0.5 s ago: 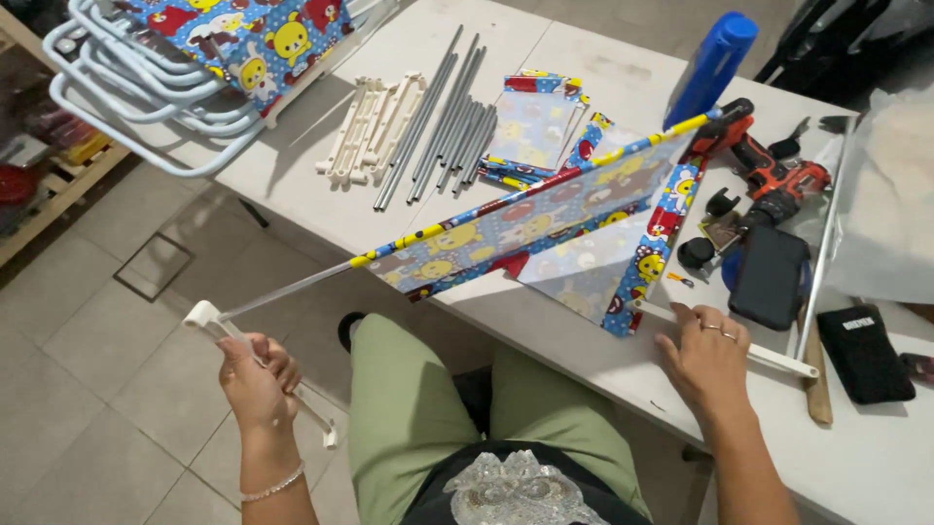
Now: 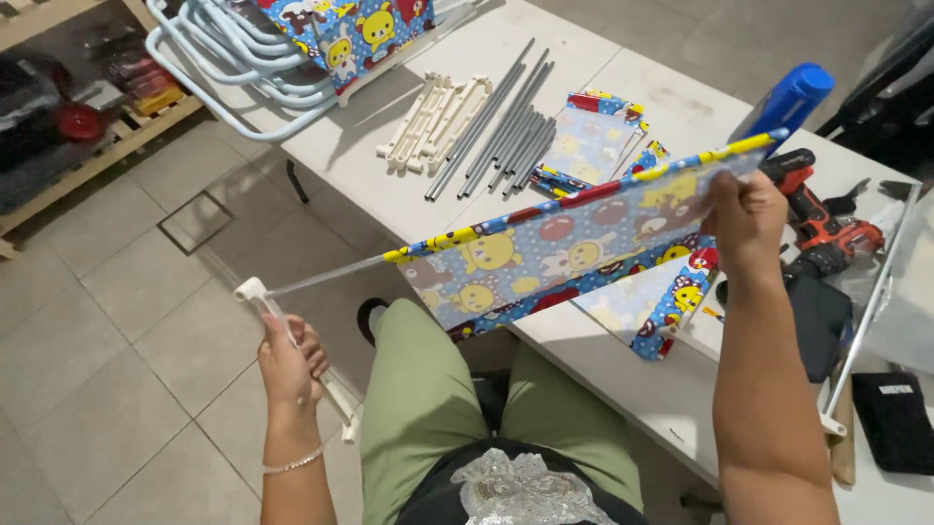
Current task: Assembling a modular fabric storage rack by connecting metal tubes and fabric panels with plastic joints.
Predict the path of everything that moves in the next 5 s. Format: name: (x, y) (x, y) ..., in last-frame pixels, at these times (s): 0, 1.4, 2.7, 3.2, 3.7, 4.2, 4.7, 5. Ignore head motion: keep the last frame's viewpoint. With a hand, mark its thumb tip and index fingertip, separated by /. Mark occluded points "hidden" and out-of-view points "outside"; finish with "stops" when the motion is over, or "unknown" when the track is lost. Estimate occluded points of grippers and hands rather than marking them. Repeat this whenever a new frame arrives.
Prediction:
blue cartoon-print fabric panel: (569, 241) (632, 256) (658, 243) stops
long metal tube: (368, 264) (410, 260) (592, 317) (579, 333) (624, 295) (669, 290) (623, 345) (622, 397)
white plastic connector bar: (296, 354) (281, 393) (406, 334) (397, 387) (440, 381) (409, 413) (342, 402) (336, 394)
left hand: (260, 315)/(298, 337) (231, 362)/(275, 378) (405, 331)/(418, 356) (416, 383)/(416, 376) (439, 373)/(460, 387) (446, 384)/(443, 348) (452, 469)/(442, 429) (438, 498)/(438, 482)
right hand: (724, 174)/(719, 190) (680, 165)/(729, 141) (433, 330)/(432, 286) (445, 358)/(452, 359) (468, 346)/(489, 344) (443, 365)/(444, 356) (464, 426)/(472, 414) (462, 465)/(468, 449)

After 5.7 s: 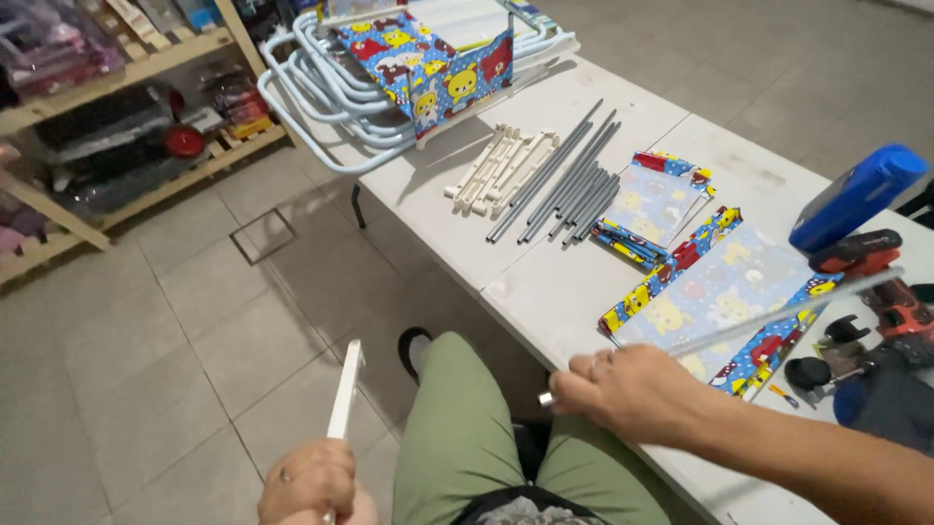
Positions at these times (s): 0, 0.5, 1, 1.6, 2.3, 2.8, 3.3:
long metal tube: (730, 332) (551, 185) (552, 175) stops
white plastic connector bar: (340, 420) (391, 402) (446, 247) (491, 154) (489, 170) stops
metal tube with white connector bar attached: (864, 489) (864, 489) (864, 489) (864, 489) outside outside (885, 439)
left hand: (349, 486)/(334, 499) (425, 438)/(418, 463) (466, 320)/(489, 323) (481, 210)/(498, 196) (590, 383)/(610, 340) (604, 421)/(629, 387) (647, 405)/(648, 358)
right hand: (553, 402)/(568, 385) (518, 253)/(507, 255) (534, 260)/(520, 244) (717, 418)/(722, 398) outside outside (716, 423)/(707, 421)

